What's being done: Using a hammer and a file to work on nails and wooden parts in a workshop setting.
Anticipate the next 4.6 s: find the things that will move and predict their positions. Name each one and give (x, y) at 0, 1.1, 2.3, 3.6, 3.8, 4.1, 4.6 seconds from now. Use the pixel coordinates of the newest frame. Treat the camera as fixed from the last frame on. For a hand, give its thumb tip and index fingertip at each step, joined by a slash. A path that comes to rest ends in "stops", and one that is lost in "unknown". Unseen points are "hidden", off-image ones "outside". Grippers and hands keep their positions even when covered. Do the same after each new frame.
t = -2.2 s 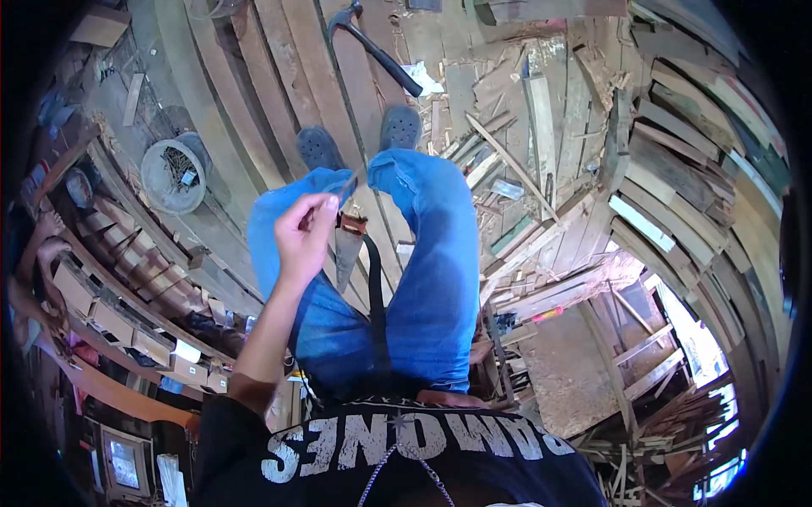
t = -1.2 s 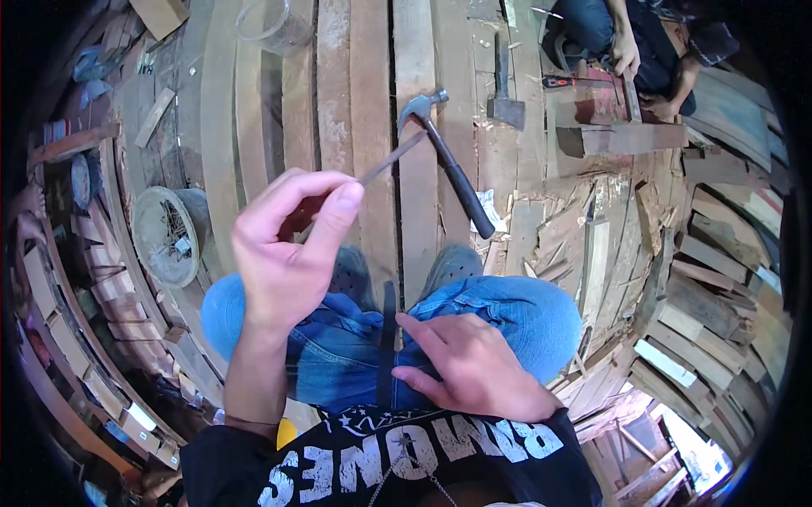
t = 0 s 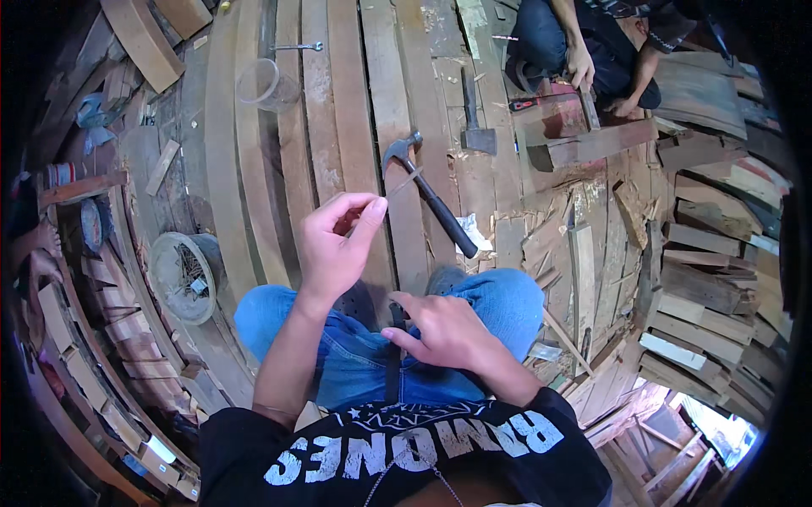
thin metal file: (397, 188) (411, 158) (342, 226) (383, 197) (399, 239) (378, 270) (396, 230)
left hand: (380, 204)/(379, 202) (422, 171)/(416, 174) (340, 225)/(331, 235) (371, 209)/(372, 211) (378, 253)/(378, 254) (352, 273)/(349, 273) (387, 235)/(383, 234)
right hand: (390, 333)/(400, 297) (473, 289)/(480, 285) (445, 305)/(453, 310) (459, 359)/(464, 363) (512, 382)/(514, 378) (476, 216)/(484, 203) (444, 204)/(457, 198)

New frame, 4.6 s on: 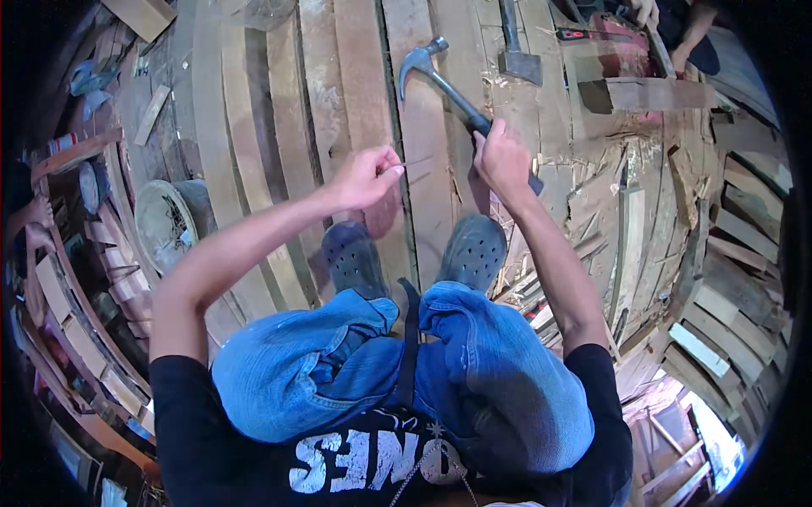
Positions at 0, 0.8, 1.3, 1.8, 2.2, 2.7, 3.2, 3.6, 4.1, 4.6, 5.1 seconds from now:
claw hammer with black handle: (467, 109) (482, 155) (472, 154) (464, 154) (481, 156) (472, 162) (461, 162) (462, 164) (471, 163) (467, 163) (464, 163)
thin metal file: (412, 162) (417, 122) (417, 122) (416, 124) (413, 132) stops
left hand: (399, 169)/(394, 167) (411, 135)/(408, 127) (411, 138)/(409, 127) (411, 137)/(408, 128) (412, 144)/(397, 120) (399, 147)/(396, 139) stops
right hand: (476, 135)/(494, 129) (482, 189)/(487, 191) (479, 190)/(488, 190) (475, 186)/(487, 188) (487, 189)/(495, 195) (478, 193)/(488, 196) (468, 193)/(480, 195) stops

